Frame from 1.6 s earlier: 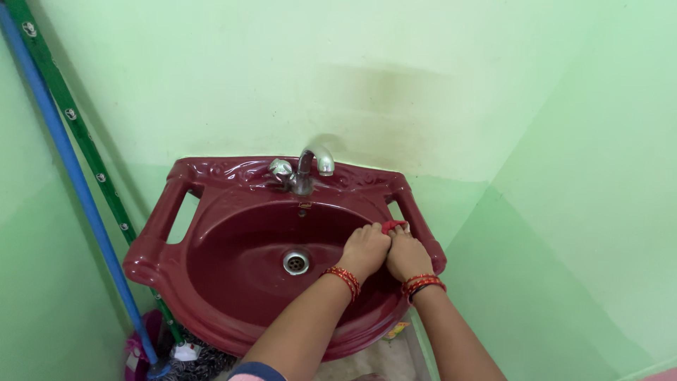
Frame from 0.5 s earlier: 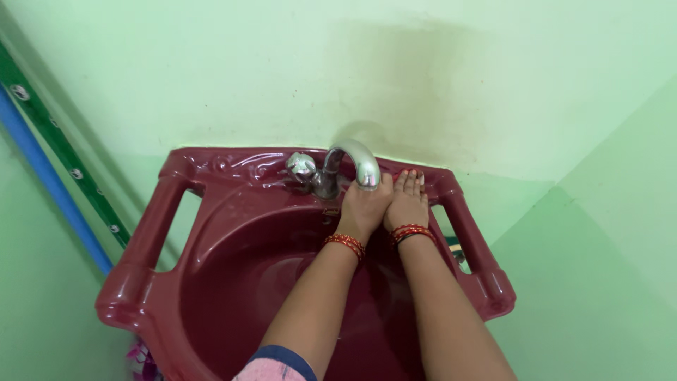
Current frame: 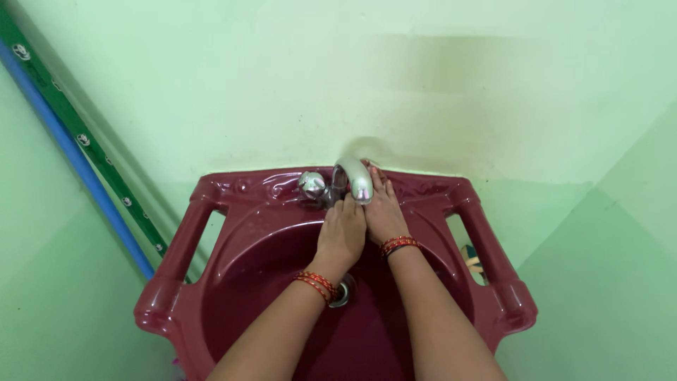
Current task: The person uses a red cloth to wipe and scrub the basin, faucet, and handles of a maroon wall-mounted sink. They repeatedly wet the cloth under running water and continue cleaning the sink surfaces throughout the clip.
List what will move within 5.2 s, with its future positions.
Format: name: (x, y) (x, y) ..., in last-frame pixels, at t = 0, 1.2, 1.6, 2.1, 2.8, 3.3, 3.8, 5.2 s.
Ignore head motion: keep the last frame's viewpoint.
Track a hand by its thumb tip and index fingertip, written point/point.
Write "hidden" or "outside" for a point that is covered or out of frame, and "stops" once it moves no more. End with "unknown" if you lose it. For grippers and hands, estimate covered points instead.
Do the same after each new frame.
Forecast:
red cloth with patterned patch: hidden (342, 202) (346, 210) (381, 218) (354, 252) (334, 276) (332, 297) (325, 324)
left hand: (356, 217)/(355, 206) (313, 208)/(316, 163) (322, 212)/(317, 164) (312, 203)/(308, 165) (302, 209)/(299, 209) (325, 226)/(327, 221) (321, 259)/(317, 259) (314, 278)/(308, 278)
right hand: (360, 203)/(356, 179) (346, 195)/(340, 160) (346, 199)/(351, 171) (381, 206)/(407, 206) (302, 243)/(294, 228) (336, 253)/(339, 243) (318, 295)/(320, 280) (310, 315)/(316, 307)

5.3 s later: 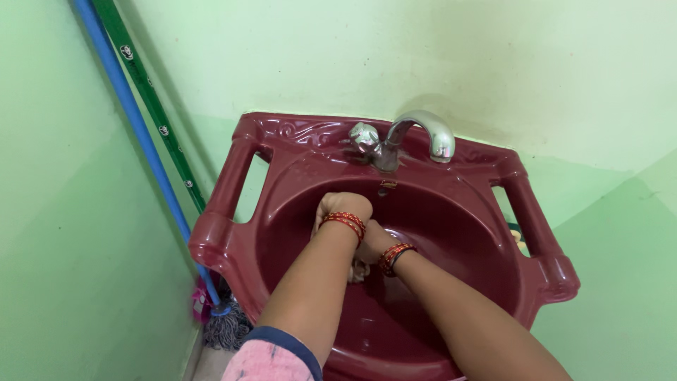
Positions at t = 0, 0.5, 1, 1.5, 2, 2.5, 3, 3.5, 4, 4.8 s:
red cloth with patterned patch: (358, 267) (375, 209) (387, 166) (312, 199) (290, 215) (344, 152) (358, 160) (347, 163) (351, 160) (334, 152)
left hand: (348, 233)/(335, 231) (368, 187)/(366, 181) (372, 148)/(368, 140) (341, 175)/(339, 172) (279, 247)/(281, 245) (335, 180)/(334, 173) (348, 163)/(347, 138) (341, 155)/(326, 149) (333, 152)/(324, 143) (315, 128)/(297, 126)
right hand: (348, 253)/(355, 252) (367, 201)/(374, 187) (377, 178)/(380, 164) (321, 218)/(323, 201) (300, 253)/(287, 233) (356, 184)/(356, 158) (353, 181)/(370, 148) (355, 178)/(364, 150) (366, 167)/(370, 152) (319, 198)/(343, 154)

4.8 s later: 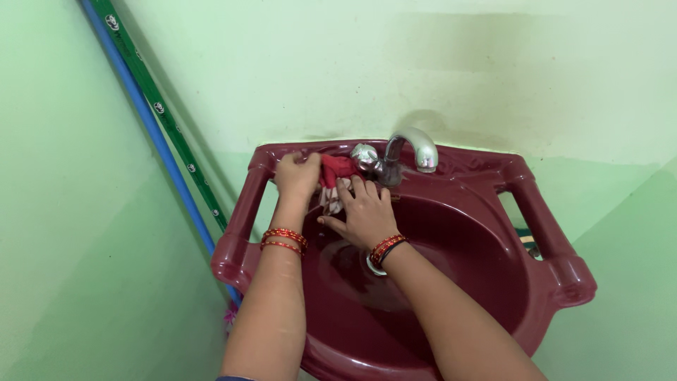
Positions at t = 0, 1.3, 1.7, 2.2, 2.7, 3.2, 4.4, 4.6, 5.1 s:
red cloth with patterned patch: (334, 178) (344, 169) (338, 165) (364, 189) (378, 200) (375, 196) (345, 174) (341, 170) (369, 180)
left hand: (316, 158)/(302, 156) (356, 188)/(355, 174) (339, 180)/(335, 180) (370, 208)/(364, 191) (362, 196)/(373, 177) (365, 185)/(377, 183) (345, 187)/(341, 189) (342, 186)/(339, 186) (362, 196)/(361, 196)
right hand: (321, 222)/(342, 180) (360, 210)/(362, 179) (343, 214)/(344, 171) (380, 199)/(370, 186) (385, 187)/(383, 174) (390, 184)/(391, 181) (356, 199)/(354, 186) (349, 200)/(349, 176) (385, 190)/(382, 191)

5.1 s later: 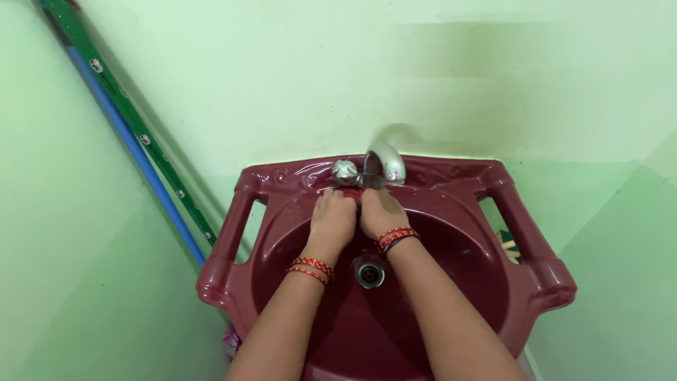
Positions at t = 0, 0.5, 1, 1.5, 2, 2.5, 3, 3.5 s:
red cloth with patterned patch: (352, 196) (423, 180) (416, 180) (440, 183) (420, 185) (462, 201) (497, 266) outside
left hand: (346, 211)/(347, 211) (417, 198)/(418, 198) (405, 198)/(403, 198) (437, 206)/(446, 189) (414, 200)/(409, 206) (461, 221)/(466, 220) (484, 293)/(489, 288) outside/(407, 372)
right hand: (367, 204)/(365, 205) (436, 185)/(437, 192) (418, 190)/(411, 184) (451, 192)/(451, 189) (423, 198)/(419, 193) (482, 219)/(480, 220) (515, 291)/(508, 283) outside

